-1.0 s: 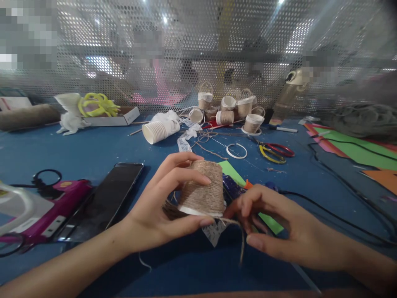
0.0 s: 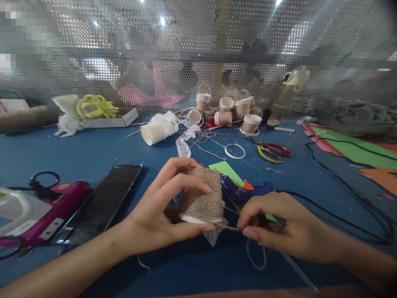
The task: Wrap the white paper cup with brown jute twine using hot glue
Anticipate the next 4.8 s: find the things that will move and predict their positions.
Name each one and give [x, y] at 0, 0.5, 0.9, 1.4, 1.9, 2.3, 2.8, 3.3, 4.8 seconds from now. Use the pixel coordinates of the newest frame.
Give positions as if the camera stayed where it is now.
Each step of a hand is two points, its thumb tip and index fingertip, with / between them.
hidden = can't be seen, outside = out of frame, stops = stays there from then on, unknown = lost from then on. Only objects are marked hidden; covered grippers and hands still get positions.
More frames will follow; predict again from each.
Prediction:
twine-wrapped white paper cup: [202, 196] [202, 198] [203, 198] [204, 198] [205, 197] [207, 202] [209, 203] [208, 202] [211, 198]
brown jute twine strand: [239, 230] [240, 234] [241, 239] [243, 222] [240, 222] [239, 225] [246, 239] [246, 239] [243, 208]
left hand: [211, 226]/[207, 192] [212, 225]/[208, 194] [211, 225]/[208, 194] [213, 229]/[207, 195] [215, 233]/[205, 194] [217, 244]/[207, 196] [220, 247]/[205, 196] [219, 243]/[204, 194] [208, 218]/[202, 192]
right hand: [241, 235]/[240, 234] [240, 239]/[240, 239] [242, 243]/[242, 244] [242, 222]/[247, 230] [237, 224]/[245, 229] [234, 227]/[244, 231] [232, 228]/[245, 233] [231, 230]/[245, 235] [244, 204]/[237, 200]

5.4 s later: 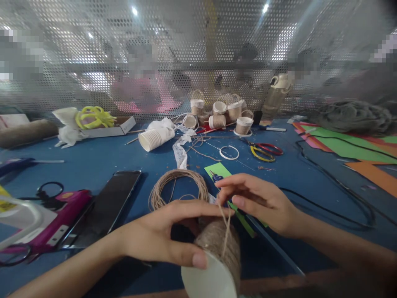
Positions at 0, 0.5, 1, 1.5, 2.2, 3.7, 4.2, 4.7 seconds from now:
twine-wrapped white paper cup: [214, 258] [209, 248] [210, 244] [207, 218] [204, 200] [202, 193] stops
blue hot glue gun: [231, 192] [236, 194] [233, 185] [268, 171] [247, 170] [300, 196] [281, 195] [283, 197]
notched green paper strip: [234, 199] [234, 199] [234, 192] [267, 150] [235, 181] [230, 194] stops
brown jute twine strand: [226, 219] [222, 203] [221, 200] [213, 183] [227, 205] [220, 187] [219, 183] [218, 184]
left hand: [210, 275]/[235, 216] [201, 260]/[220, 193] [200, 244]/[216, 189] [194, 224]/[207, 176] [198, 198]/[199, 172] [196, 206]/[200, 174] stops
right hand: [233, 200]/[217, 190] [253, 192]/[226, 177] [252, 190]/[237, 185] [260, 156]/[255, 169] [252, 171]/[251, 168] [264, 197]/[276, 198] [251, 190]/[272, 195] [251, 191]/[270, 196]

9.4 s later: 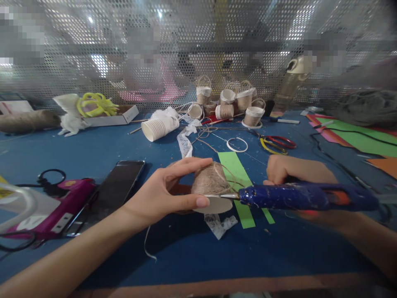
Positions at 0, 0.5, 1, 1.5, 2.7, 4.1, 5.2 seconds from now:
blue hot glue gun: [301, 197] [301, 198] [300, 198] [302, 198] [311, 194] stops
left hand: [211, 202]/[213, 163] [212, 204]/[215, 165] [212, 204]/[215, 164] [210, 202]/[214, 164] [207, 193]/[207, 156] [209, 198]/[211, 160] [207, 193]/[209, 162]

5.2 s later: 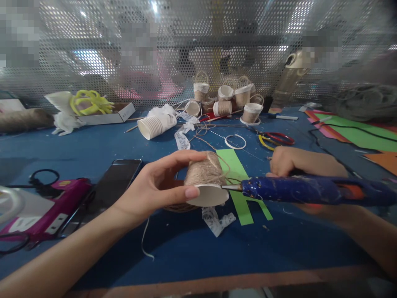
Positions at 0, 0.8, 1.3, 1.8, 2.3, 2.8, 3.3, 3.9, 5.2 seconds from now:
twine-wrapped white paper cup: [206, 180] [205, 180] [204, 178] [206, 181] [203, 177] [205, 179] [204, 177] [203, 176] [190, 162]
blue hot glue gun: [309, 190] [309, 193] [312, 192] [312, 195] [314, 194] [314, 195] [315, 194] [315, 194] [269, 149]
brown jute twine strand: [225, 175] [224, 176] [223, 176] [224, 178] [222, 175] [224, 177] [223, 174] [222, 173] [217, 164]
left hand: [204, 191]/[206, 159] [204, 193]/[205, 164] [202, 189]/[202, 160] [206, 195]/[207, 165] [198, 185]/[200, 158] [201, 192]/[203, 162] [198, 186]/[200, 157] [194, 185]/[197, 157] [183, 168]/[173, 122]
right hand: [266, 179]/[291, 188] [266, 181]/[292, 189] [268, 178]/[296, 189] [268, 180]/[296, 190] [269, 178]/[297, 189] [270, 178]/[299, 189] [272, 179]/[300, 190] [272, 180]/[302, 190] [261, 155]/[264, 148]

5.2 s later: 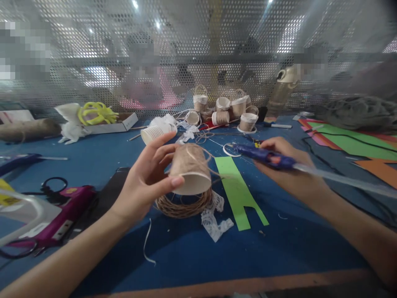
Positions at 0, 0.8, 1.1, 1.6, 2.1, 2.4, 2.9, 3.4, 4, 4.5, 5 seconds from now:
twine-wrapped white paper cup: [190, 170] [198, 187] [204, 192] [205, 203] [204, 218] [205, 215] [208, 203] [206, 195] [207, 190] [208, 191] [209, 196]
blue hot glue gun: [264, 156] [234, 178] [231, 173] stops
brown jute twine strand: [214, 171] [217, 190] [222, 195] [238, 190] [241, 188] [237, 188] [229, 209] [229, 206] [235, 200] stops
left hand: [184, 175]/[176, 134] [206, 206]/[209, 163] [209, 209]/[218, 175] [204, 236]/[186, 138] [186, 232]/[192, 140] [192, 230]/[191, 139] [209, 223]/[187, 140] [212, 214]/[181, 137] [211, 220]/[207, 155] [214, 224]/[211, 174] [215, 227]/[209, 179]
right hand: [256, 162]/[259, 156] [233, 196]/[228, 188] [234, 192]/[222, 198] [243, 172]/[242, 174] [254, 164]/[259, 169] [250, 171]/[237, 166] [234, 211]/[232, 212] [245, 210]/[241, 216] [241, 205]/[249, 220] [243, 208]/[249, 223] [243, 201]/[250, 216]

